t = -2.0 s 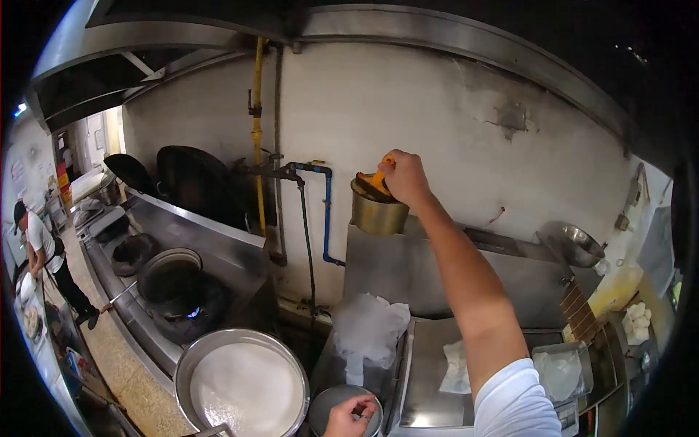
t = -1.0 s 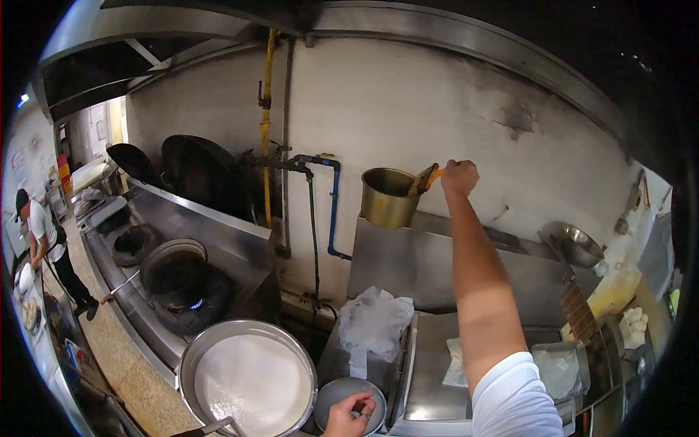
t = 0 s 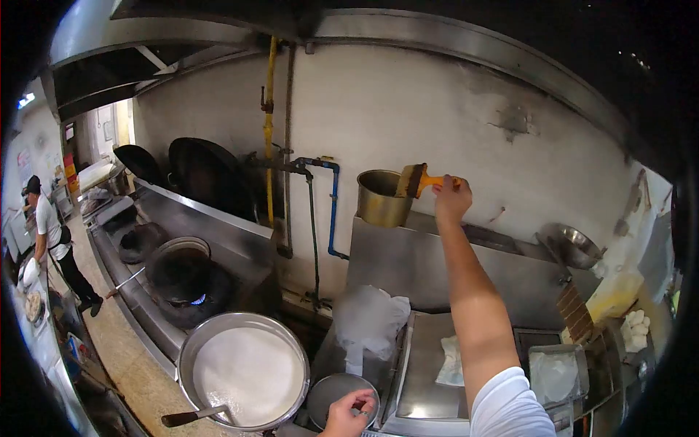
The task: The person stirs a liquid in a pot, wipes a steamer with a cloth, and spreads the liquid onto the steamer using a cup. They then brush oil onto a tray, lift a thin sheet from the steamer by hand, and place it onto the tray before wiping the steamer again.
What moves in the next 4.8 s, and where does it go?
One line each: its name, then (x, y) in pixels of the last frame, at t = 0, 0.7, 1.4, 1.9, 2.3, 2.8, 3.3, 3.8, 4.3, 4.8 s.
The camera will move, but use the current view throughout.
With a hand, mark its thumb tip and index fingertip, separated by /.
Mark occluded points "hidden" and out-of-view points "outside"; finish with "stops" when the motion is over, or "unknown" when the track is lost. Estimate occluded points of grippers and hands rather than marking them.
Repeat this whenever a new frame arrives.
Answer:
orange-handled brush: (418, 181) (406, 310) outside hidden hidden hidden hidden hidden hidden hidden
left hand: (370, 402)/(369, 391) outside/(356, 434) unknown
right hand: (448, 173)/(446, 177) (446, 319)/(438, 317) outside unknown

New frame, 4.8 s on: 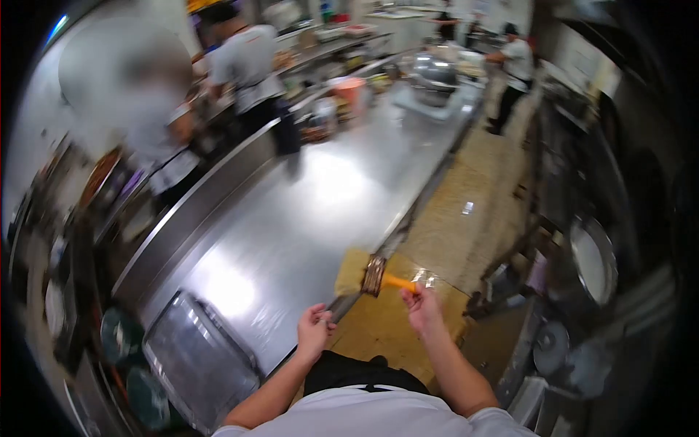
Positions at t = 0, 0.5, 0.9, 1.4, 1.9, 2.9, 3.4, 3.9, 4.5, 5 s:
orange-handled brush: (376, 275) (588, 350) hidden hidden hidden hidden hidden hidden hidden hidden
large flat steel tray: (199, 361) (199, 361) (199, 361) (199, 361) (199, 361) (199, 361) (199, 361) (195, 364) (196, 331) (371, 269)
left hand: (329, 314)/(327, 306) (552, 318)/(554, 312) (598, 345)/(600, 342) (583, 335)/(585, 333) (583, 333)/(586, 331) (425, 349)/(422, 339) (245, 389)/(240, 382) (183, 414)/(179, 415) (169, 387)/(164, 388) (301, 314)/(291, 311)
right hand: (419, 283)/(415, 285) (579, 388)/(578, 383) unknown

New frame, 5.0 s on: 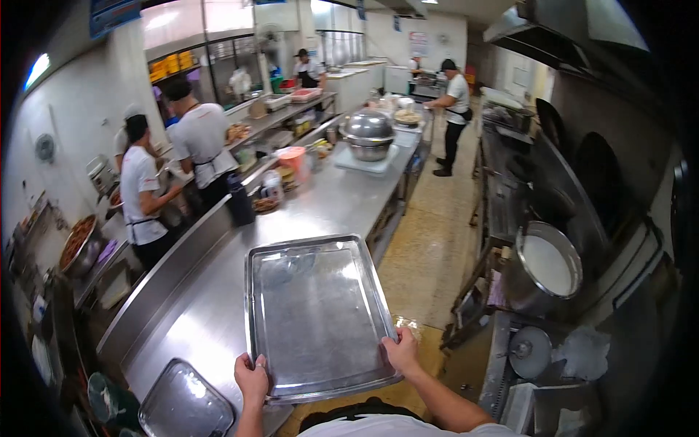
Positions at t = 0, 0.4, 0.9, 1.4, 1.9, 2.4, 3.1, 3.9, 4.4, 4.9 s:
large flat steel tray: (318, 317) (385, 279) (388, 233) (361, 218) (335, 219) (332, 213) (334, 205) stops
left hand: (259, 359)/(251, 357) (332, 301)/(320, 299) (353, 250)/(343, 251) (348, 232)/(342, 237) (340, 232)/(333, 239) (344, 226)/(339, 229) (351, 215)/(343, 217) (378, 204)/(375, 207) (391, 220)/(388, 220) (391, 230)/(386, 231)
right hand: (383, 339)/(393, 334) (445, 301)/(453, 299) (435, 226)/(440, 226) (403, 195)/(406, 194) (373, 188)/(373, 187) (374, 183)/(372, 181) (382, 180)/(379, 178) (382, 208)/(381, 202) (399, 217)/(399, 211) (397, 224)/(397, 221)

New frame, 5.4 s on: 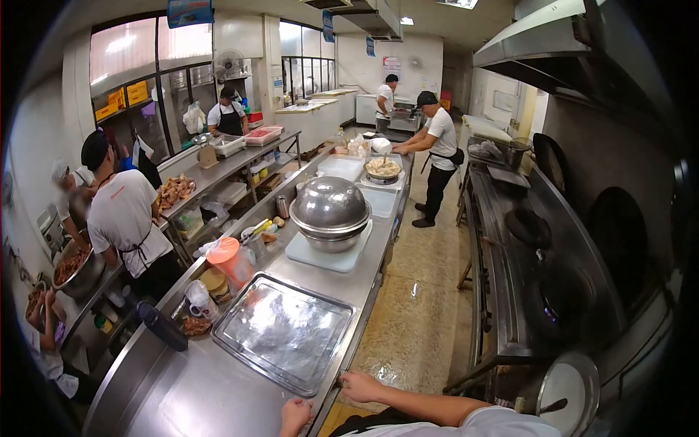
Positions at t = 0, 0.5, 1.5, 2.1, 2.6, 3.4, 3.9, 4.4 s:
left hand: (311, 403)/(302, 401) (309, 394)/(302, 397) (316, 384)/(317, 388) (319, 377)/(323, 381) (312, 391)/(311, 395) (304, 393)/(303, 396) (305, 396)/(300, 400) outside
right hand: (343, 390)/(342, 380) (329, 377)/(325, 366) (345, 352)/(346, 349) (345, 354)/(346, 351) (339, 360)/(340, 355) (333, 364)/(334, 359) (328, 368)/(327, 361) outside/(275, 436)

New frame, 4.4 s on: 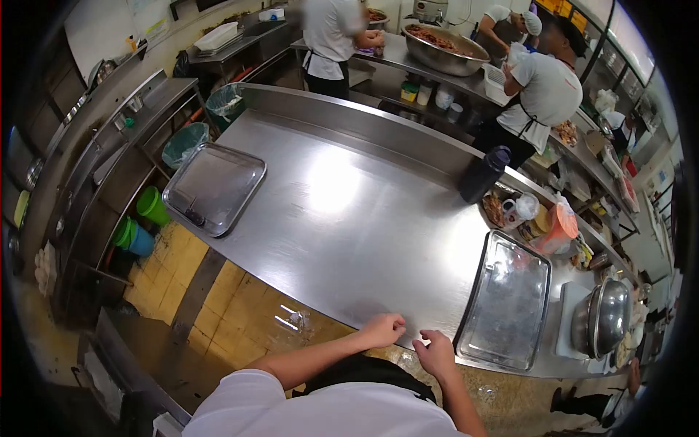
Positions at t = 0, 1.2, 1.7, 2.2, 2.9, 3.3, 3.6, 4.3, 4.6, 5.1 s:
left hand: (404, 330)/(401, 324) (322, 357)/(328, 351) (257, 388)/(267, 387) (166, 410)/(174, 410) (121, 385)/(122, 384) (120, 386)/(124, 389) (105, 378)/(108, 383) (113, 378)/(119, 382) (113, 385)/(119, 391) (108, 386)/(113, 390)
right hand: (416, 344)/(424, 334) (330, 368)/(343, 368) (250, 397)/(261, 404) (153, 403)/(160, 408) (100, 376)/(102, 375) (102, 371)/(104, 368) (99, 363)/(100, 361) (79, 344)/(80, 343) (71, 343)/(73, 342) (87, 370)/(88, 374)

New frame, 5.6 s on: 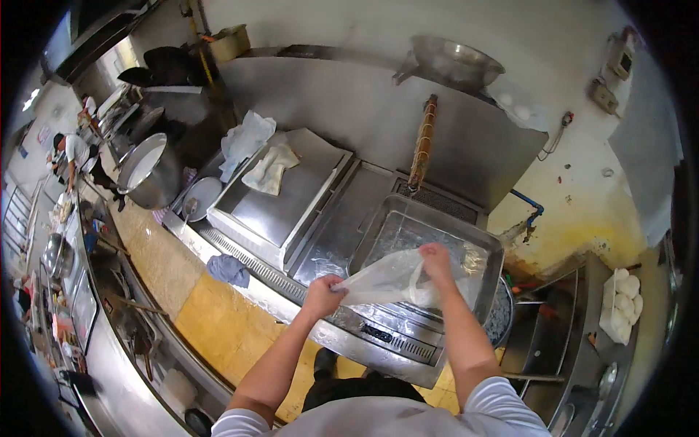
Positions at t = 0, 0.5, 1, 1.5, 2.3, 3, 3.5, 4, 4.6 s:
thin white steamer cloth: (395, 279) (439, 232) (449, 219) (445, 245) (430, 251) stops
blue rag: (228, 270) (228, 270) (228, 270) (228, 270) (228, 270) (228, 270) (228, 270) (228, 270) (216, 263)
left hand: (348, 290)/(343, 285) (336, 172)/(339, 168) (346, 108)/(342, 115) (338, 171)/(349, 163) (399, 267)/(404, 254) (378, 275)/(384, 265) (341, 308)/(339, 297) (209, 322)/(208, 321) (163, 294)/(163, 293)
right hand: (421, 250)/(421, 251) (582, 212)/(576, 205) (616, 212)/(605, 211) (595, 254)/(594, 249) (472, 276)/(469, 273) (486, 303)/(487, 299) (422, 315)/(427, 314) (215, 317)/(218, 312) (211, 255)/(213, 250)

